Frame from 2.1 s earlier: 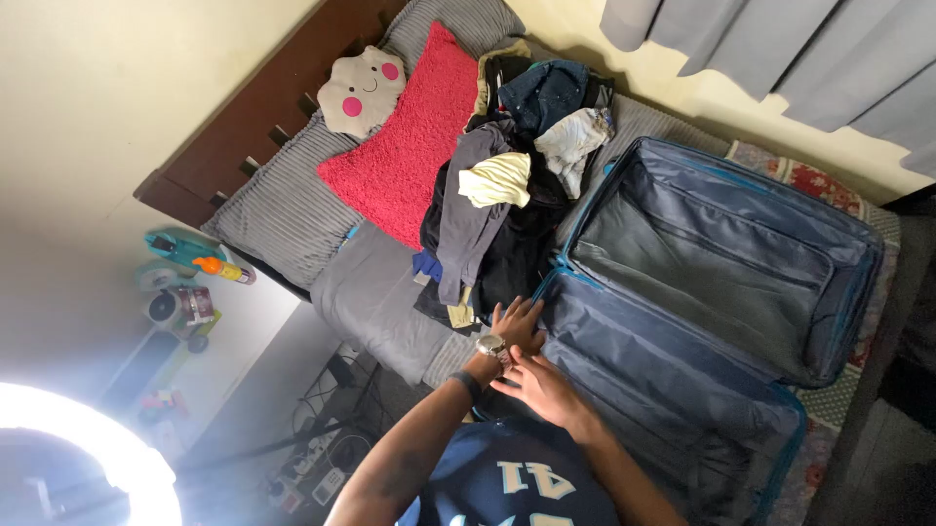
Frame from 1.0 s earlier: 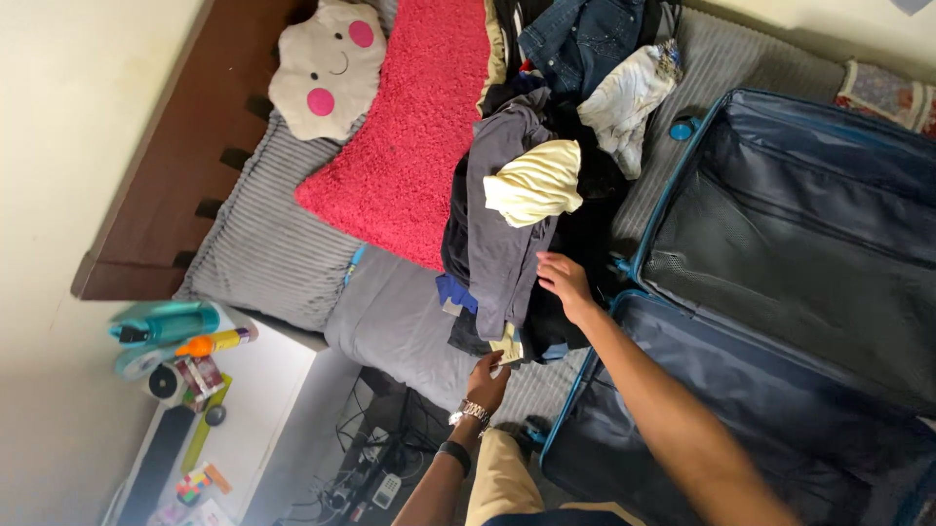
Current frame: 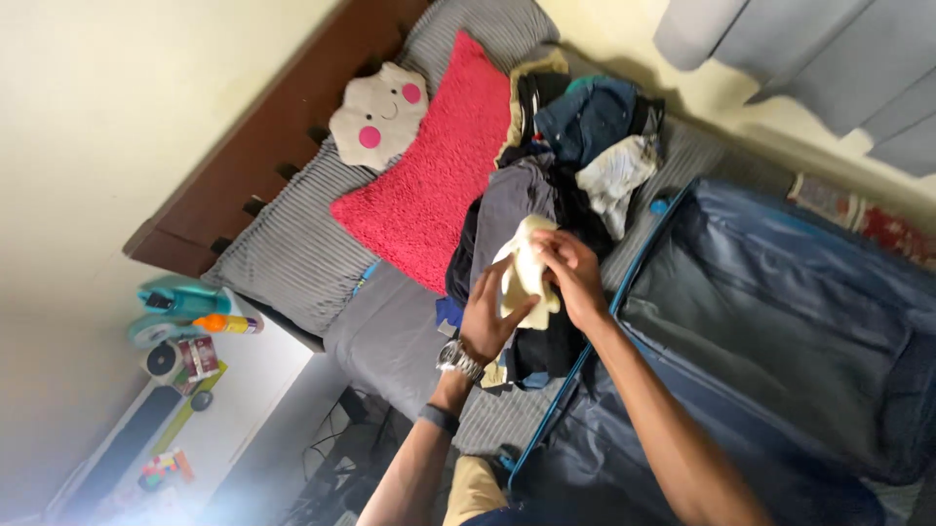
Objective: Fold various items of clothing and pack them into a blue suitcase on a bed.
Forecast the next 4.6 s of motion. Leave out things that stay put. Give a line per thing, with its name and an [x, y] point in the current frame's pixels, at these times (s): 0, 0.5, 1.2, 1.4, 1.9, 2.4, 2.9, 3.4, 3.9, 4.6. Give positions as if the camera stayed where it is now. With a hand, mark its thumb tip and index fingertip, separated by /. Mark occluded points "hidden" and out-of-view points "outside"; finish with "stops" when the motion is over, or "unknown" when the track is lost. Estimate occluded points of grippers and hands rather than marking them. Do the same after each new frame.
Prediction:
pale yellow top: [526, 273] [557, 359] [609, 347] [623, 337] [591, 361] [609, 342] [649, 358] [685, 377] [694, 443] [700, 442]
left hand: [536, 299]/[508, 254] [531, 369]/[543, 328] [583, 313]/[582, 289] [606, 315]/[598, 294] [558, 290]/[558, 277] [529, 292]/[531, 274] [630, 300]/[616, 284] [696, 306]/[703, 296] [766, 491]/[810, 378] [743, 449]/[789, 418]
right hand: [541, 249]/[537, 237] [602, 321]/[601, 309] [711, 340]/[706, 312] [729, 314]/[726, 304] [701, 356]/[706, 327] [754, 347]/[738, 338] [836, 356]/[794, 361] [821, 404]/[816, 400] [781, 422]/[769, 415] [797, 487]/[886, 432]

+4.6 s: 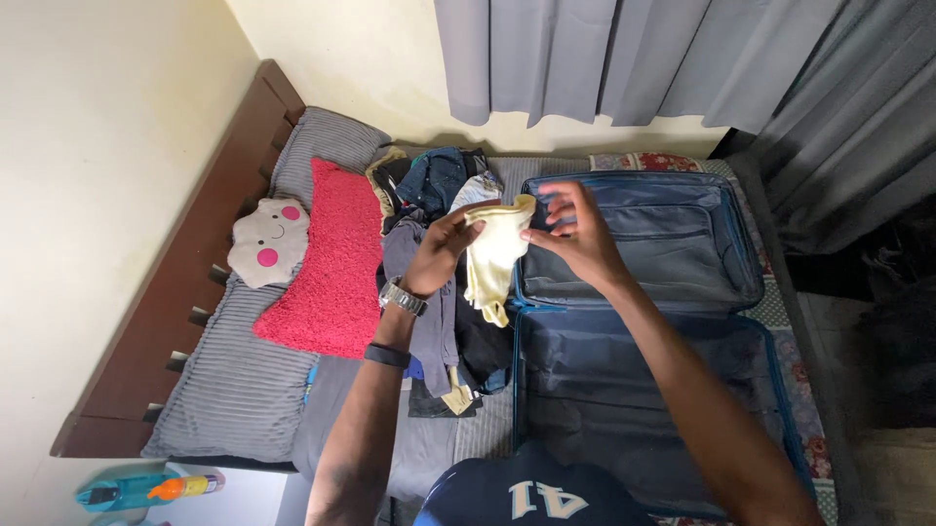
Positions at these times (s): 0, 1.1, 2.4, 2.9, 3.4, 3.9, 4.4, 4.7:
pale yellow top: [494, 254] [528, 184] [476, 222] [485, 224] [490, 199] [488, 257] [495, 265] [497, 261]
left hand: [483, 226]/[498, 206] [487, 134]/[502, 129] [455, 163]/[466, 168] [447, 192]/[461, 187] [482, 201]/[486, 196] [470, 224]/[486, 226] [478, 253]/[477, 234] [479, 252]/[480, 229]
right hand: [524, 237]/[541, 194] [562, 135]/[574, 138] [504, 198]/[500, 180] [503, 205]/[501, 186] [503, 126]/[494, 121] [522, 222]/[505, 235] [522, 248]/[538, 223] [523, 252]/[517, 231]

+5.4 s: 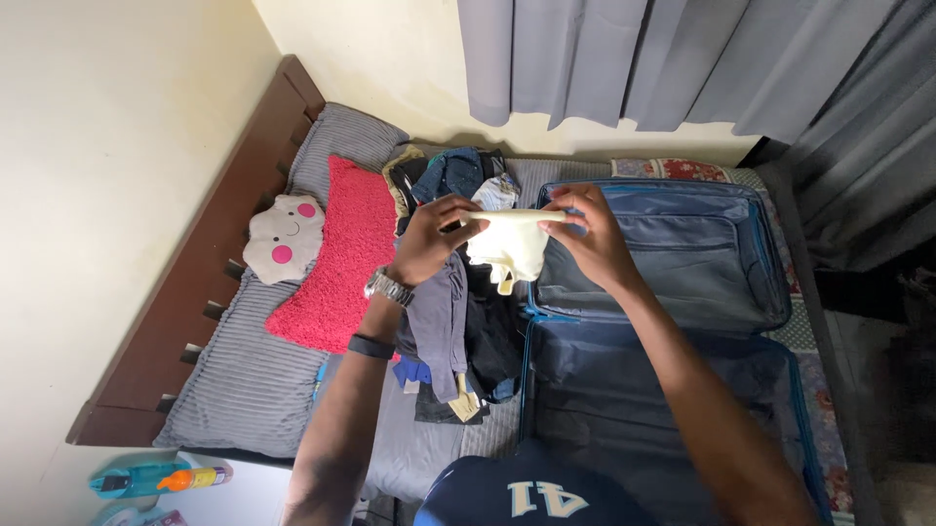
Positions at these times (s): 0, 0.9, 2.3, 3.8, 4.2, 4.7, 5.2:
pale yellow top: [509, 244] [510, 270] [522, 255] [504, 278] [488, 288] [496, 296] [527, 310]
left hand: [484, 228]/[483, 215] [471, 225]/[472, 222] [493, 247]/[519, 238] [474, 274]/[493, 264] [470, 282]/[485, 270] [463, 281]/[479, 273] [509, 285]/[514, 283]
right hand: [541, 226]/[545, 214] [540, 223]/[533, 221] [542, 187]/[530, 173] [513, 283]/[498, 267] [548, 277]/[531, 268] [521, 291]/[519, 273] [547, 289]/[539, 290]

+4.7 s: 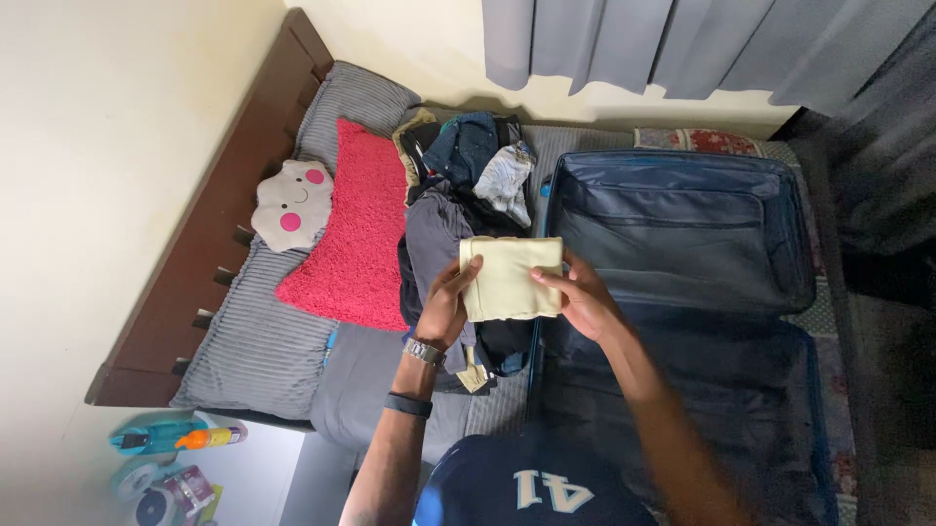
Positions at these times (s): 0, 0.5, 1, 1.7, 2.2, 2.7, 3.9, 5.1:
pale yellow top: [510, 278] [541, 290] [578, 333] [570, 327] [569, 317] [569, 316] [573, 335] [573, 335]
gray T-shirt: [434, 248] [434, 248] [434, 248] [434, 248] [434, 248] [434, 248] [441, 254] [509, 295]
left hand: [475, 261]/[492, 252] [523, 265]/[528, 262] [553, 310]/[558, 312] [558, 325]/[553, 301] [571, 333]/[564, 310] [569, 330]/[562, 308] [466, 281]/[453, 277] [499, 232]/[505, 227]
right hand: [537, 272]/[534, 252] [562, 268]/[554, 269] [604, 313]/[594, 315] [584, 318]/[580, 322] [579, 329]/[581, 308] [576, 332]/[576, 312] [467, 258]/[456, 274] [516, 262]/[512, 220]

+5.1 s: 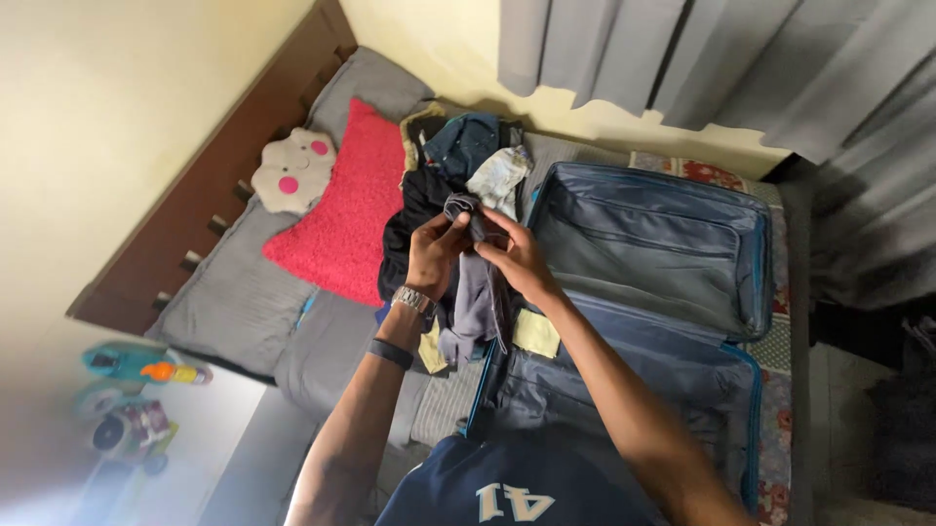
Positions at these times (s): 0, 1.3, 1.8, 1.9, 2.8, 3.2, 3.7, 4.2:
gray T-shirt: [477, 285] [481, 281] [510, 245] [511, 243] [521, 269] [532, 228] [547, 236] [549, 256]
left hand: [464, 215]/[472, 213] [448, 209]/[456, 208] [397, 181]/[413, 182] [401, 172]/[421, 173] [598, 326]/[610, 323] [555, 310]/[527, 252] [529, 266]/[528, 268] [541, 318]/[550, 272]
right hand: [477, 247]/[481, 208] [517, 224]/[510, 227] [634, 207]/[623, 208] [624, 208]/[620, 213] [511, 248]/[522, 231] [533, 293]/[541, 278] [541, 316]/[546, 301] [511, 268]/[514, 254]

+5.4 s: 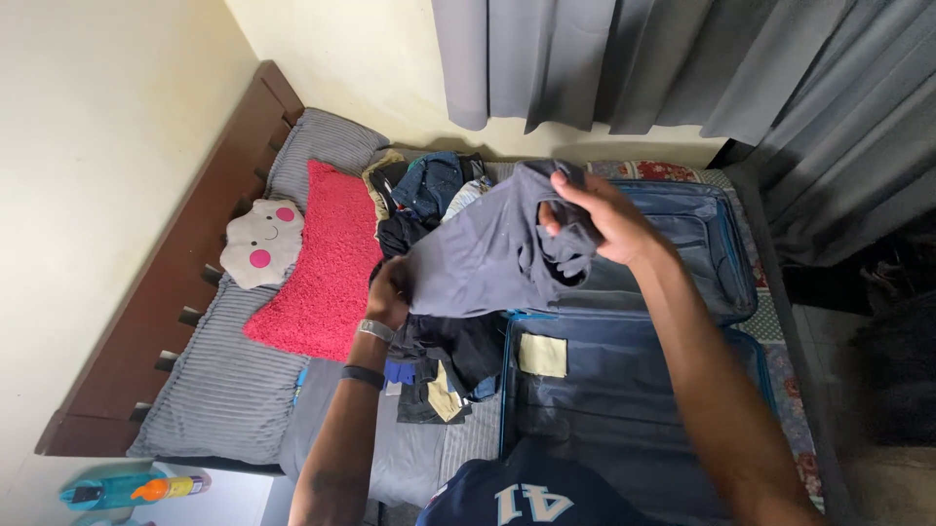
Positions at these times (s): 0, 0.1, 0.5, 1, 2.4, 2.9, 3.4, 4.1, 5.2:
gray T-shirt: [494, 251] [500, 248] [510, 260] [496, 282] [488, 261] [483, 222] [484, 253] [461, 256] [469, 258]
left hand: [396, 258]/[405, 261] [416, 266]/[427, 263] [500, 267]/[485, 236] [415, 226]/[423, 228] [356, 196]/[368, 185] [337, 190]/[336, 170] [372, 220]/[352, 184] [342, 183]/[341, 179] [326, 196]/[327, 193]
right hand: [557, 175]/[550, 194] [543, 182]/[530, 199] [501, 209]/[498, 228] [562, 194]/[570, 226] [605, 168]/[607, 126] [604, 156]/[607, 115] [597, 185]/[599, 156] [575, 181]/[588, 174] [582, 157]/[585, 153]

